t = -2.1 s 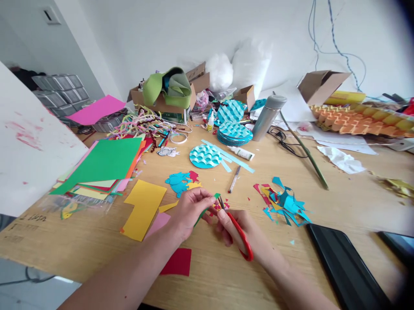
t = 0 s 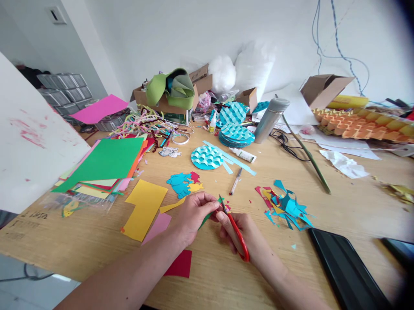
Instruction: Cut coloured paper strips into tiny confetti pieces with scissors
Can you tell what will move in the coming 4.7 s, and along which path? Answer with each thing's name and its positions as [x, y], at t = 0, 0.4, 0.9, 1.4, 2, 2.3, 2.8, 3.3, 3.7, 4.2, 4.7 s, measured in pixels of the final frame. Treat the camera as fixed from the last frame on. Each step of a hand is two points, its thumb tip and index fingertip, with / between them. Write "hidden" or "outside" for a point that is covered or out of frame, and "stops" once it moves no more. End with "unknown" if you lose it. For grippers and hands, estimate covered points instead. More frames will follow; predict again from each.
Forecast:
green paper strip: [206, 218] [204, 219] [196, 224] [187, 231] [185, 232] [185, 232] [185, 231] [185, 231] [191, 223] [205, 217] [206, 219]
right hand: [214, 210]/[223, 237] [214, 209]/[224, 235] [216, 207]/[225, 238] [218, 213]/[222, 244] [216, 217]/[222, 244] [215, 217]/[224, 244] [214, 217]/[227, 246] [211, 218]/[227, 243] [215, 212]/[225, 243] [217, 210]/[221, 239] [216, 212]/[222, 239]

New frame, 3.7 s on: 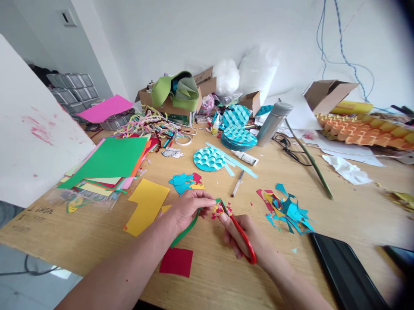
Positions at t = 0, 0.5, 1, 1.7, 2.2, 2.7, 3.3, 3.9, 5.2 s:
green paper strip: [193, 223] [207, 217] [207, 219] [208, 220] [208, 220] [209, 219] [190, 224] stops
left hand: [219, 202]/[215, 203] [223, 204]/[220, 206] [223, 207]/[221, 210] [223, 207]/[222, 210] [223, 206]/[222, 209] [223, 206]/[221, 209] [216, 203]/[213, 204] [216, 208]/[212, 208] [214, 210]/[211, 209]

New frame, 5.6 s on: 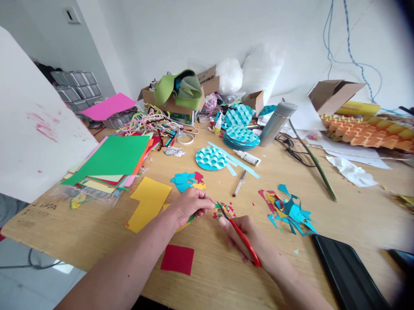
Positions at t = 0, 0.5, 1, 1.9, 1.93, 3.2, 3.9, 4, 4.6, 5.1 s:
green paper strip: [192, 217] [196, 214] [208, 216] [209, 219] [209, 219] [211, 219] [194, 219] [193, 218] [193, 219] [192, 221]
left hand: [215, 206]/[212, 206] [217, 204]/[213, 203] [224, 204]/[221, 203] [224, 205]/[223, 209] [224, 206]/[223, 209] [225, 205]/[223, 208] [217, 200]/[214, 200] [216, 201]/[214, 201] [218, 209]/[216, 207] [217, 207]/[214, 208]
right hand: [213, 221]/[231, 245] [218, 212]/[228, 243] [221, 209]/[223, 240] [219, 210]/[224, 240] [219, 210]/[224, 240] [217, 209]/[225, 238] [222, 210]/[226, 244] [222, 211]/[226, 244] [219, 215]/[226, 246] [217, 219]/[225, 247]

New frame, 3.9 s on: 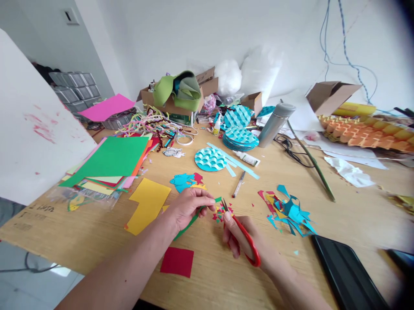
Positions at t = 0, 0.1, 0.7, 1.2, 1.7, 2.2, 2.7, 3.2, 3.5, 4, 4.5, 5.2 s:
red-handled scissors: [241, 229] [241, 229] [241, 233] [240, 236] [239, 236] [239, 235] [238, 235] [237, 236] [238, 235] [238, 232] [244, 223] [252, 222]
green paper strip: [193, 220] [193, 220] [193, 221] [192, 223] [191, 222] [191, 223] [191, 222] [191, 222] [191, 220] [194, 215] [199, 218] [203, 226]
left hand: [217, 202]/[213, 201] [216, 202]/[214, 202] [217, 210]/[216, 208] [216, 209]/[214, 210] [216, 209]/[213, 210] [216, 209]/[213, 210] [215, 209]/[213, 210] [217, 209]/[213, 210] [215, 209]/[212, 209] [216, 208]/[212, 209] [220, 203]/[216, 203] [227, 213]/[224, 213]
right hand: [222, 212]/[226, 246] [222, 212]/[226, 246] [219, 217]/[226, 247] [217, 220]/[225, 249] [217, 220]/[226, 251] [216, 221]/[228, 251] [215, 222]/[230, 251] [215, 221]/[230, 248] [213, 222]/[231, 247] [213, 220]/[230, 248] [223, 210]/[227, 233] [232, 203]/[231, 225]

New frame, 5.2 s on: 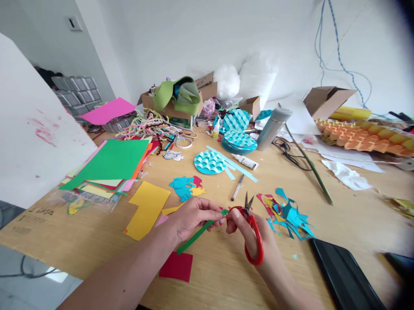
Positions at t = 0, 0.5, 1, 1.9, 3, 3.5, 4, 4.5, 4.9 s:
red-handled scissors: [250, 226] [235, 233] [235, 236] [238, 231] [241, 229] [238, 234] [239, 237] [239, 235] [240, 233]
green paper strip: [202, 230] [201, 226] [203, 230] [207, 233] [208, 233] [205, 233] [204, 237] [206, 237] [206, 234]
left hand: [226, 217]/[223, 217] [222, 206]/[218, 205] [223, 210]/[219, 209] [221, 207]/[217, 207] [217, 203]/[212, 205] [219, 205]/[215, 209] [222, 213]/[218, 216] [224, 212]/[217, 215] [223, 209]/[215, 209]
right hand: [230, 207]/[230, 228] [218, 217]/[218, 242] [216, 217]/[220, 243] [217, 216]/[224, 243] [226, 211]/[219, 233] [221, 215]/[217, 243] [220, 218]/[220, 248] [219, 219]/[222, 247] [221, 215]/[222, 243]

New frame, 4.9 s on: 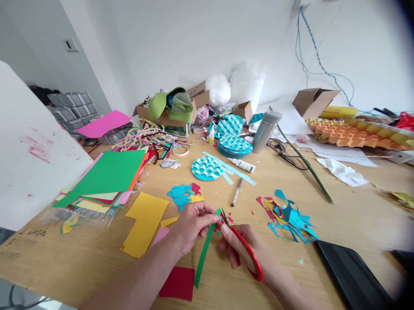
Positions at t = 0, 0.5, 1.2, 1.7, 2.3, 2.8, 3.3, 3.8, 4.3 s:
green paper strip: [206, 245] [214, 249] [206, 250] [207, 249] [207, 251] [207, 251] [206, 250] [206, 245] [195, 234]
right hand: [220, 222]/[223, 253] [218, 224]/[223, 254] [216, 227]/[226, 258] [216, 226]/[224, 256] [215, 225]/[223, 255] [215, 225]/[225, 257] [213, 227]/[226, 255] [215, 224]/[226, 251] [222, 220]/[223, 254]

